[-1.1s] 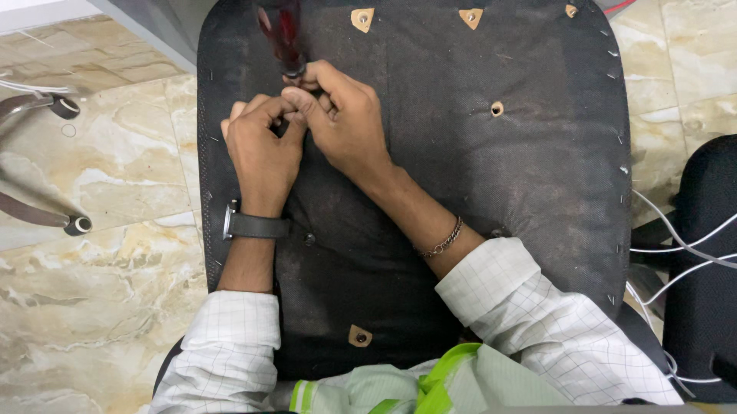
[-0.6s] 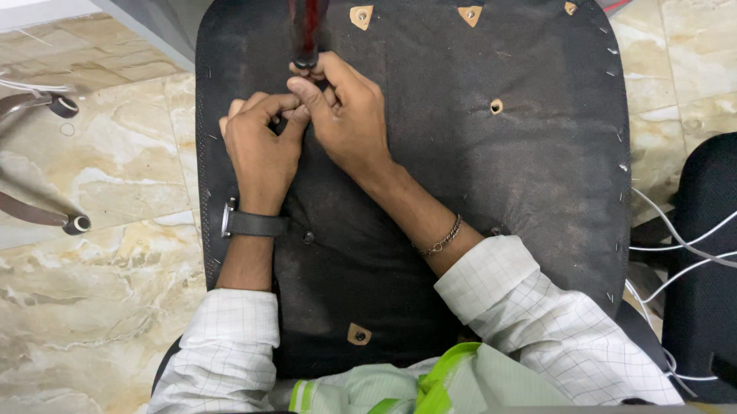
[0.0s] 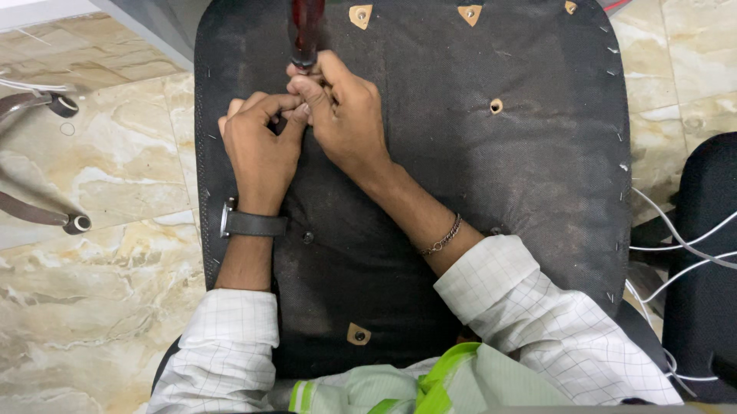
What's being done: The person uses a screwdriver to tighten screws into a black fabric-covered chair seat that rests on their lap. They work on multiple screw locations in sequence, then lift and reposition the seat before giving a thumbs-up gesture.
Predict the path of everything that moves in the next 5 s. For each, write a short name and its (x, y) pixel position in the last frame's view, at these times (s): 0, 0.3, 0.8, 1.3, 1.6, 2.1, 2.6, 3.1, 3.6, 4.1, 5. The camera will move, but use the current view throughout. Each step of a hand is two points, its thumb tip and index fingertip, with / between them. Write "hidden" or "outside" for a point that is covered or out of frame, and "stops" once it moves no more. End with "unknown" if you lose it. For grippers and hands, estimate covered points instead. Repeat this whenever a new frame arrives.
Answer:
red and black screwdriver: (304, 48) (315, 55) (297, 48) (305, 49) (324, 53) (387, 142) (440, 296) (440, 296) (459, 180) (651, 38) outside
black fabric chair seat: (415, 178) (415, 178) (415, 178) (415, 178) (415, 178) (415, 178) (415, 178) (415, 178) (415, 178) (414, 159) (415, 181)
left hand: (308, 108)/(301, 103) (308, 107)/(300, 104) (305, 108)/(299, 104) (308, 109)/(300, 105) (323, 124)/(314, 119) (366, 221)/(361, 209) (289, 227)/(321, 263) (339, 261)/(339, 236) (280, 198)/(227, 157) (252, 127)/(241, 128) (222, 154)/(186, 127)
right hand: (291, 72)/(299, 77) (293, 84)/(306, 77) (292, 83)/(297, 79) (291, 79)/(301, 79) (302, 77)/(319, 91) (390, 163)/(415, 178) (513, 162)/(496, 210) (521, 156)/(497, 178) (450, 144)/(477, 136) (653, 35)/(674, 43) outside/(707, 33)

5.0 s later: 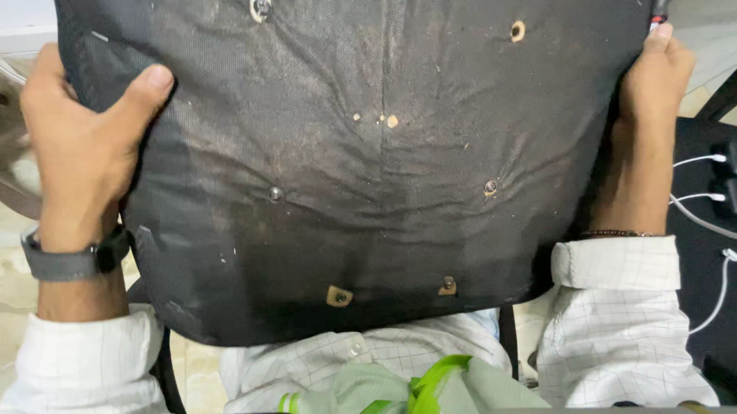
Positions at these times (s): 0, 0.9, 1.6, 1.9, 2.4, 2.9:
red and black screwdriver: (659, 14) outside (356, 124) outside (253, 35) (323, 125)
black fabric chair seat: (371, 144) (373, 139) (366, 178) stops
left hand: (161, 75)/(127, 51) (177, 79)/(148, 87) (336, 124)/(314, 92) (169, 18)/(204, 68) (267, 76)/(246, 72) (186, 81)/(240, 162)
right hand: (670, 26)/(624, 33) (625, 11)/(616, 32) (429, 117)/(431, 139) (450, 70)/(485, 99) (431, 109)/(457, 132) (517, 65)/(492, 134)

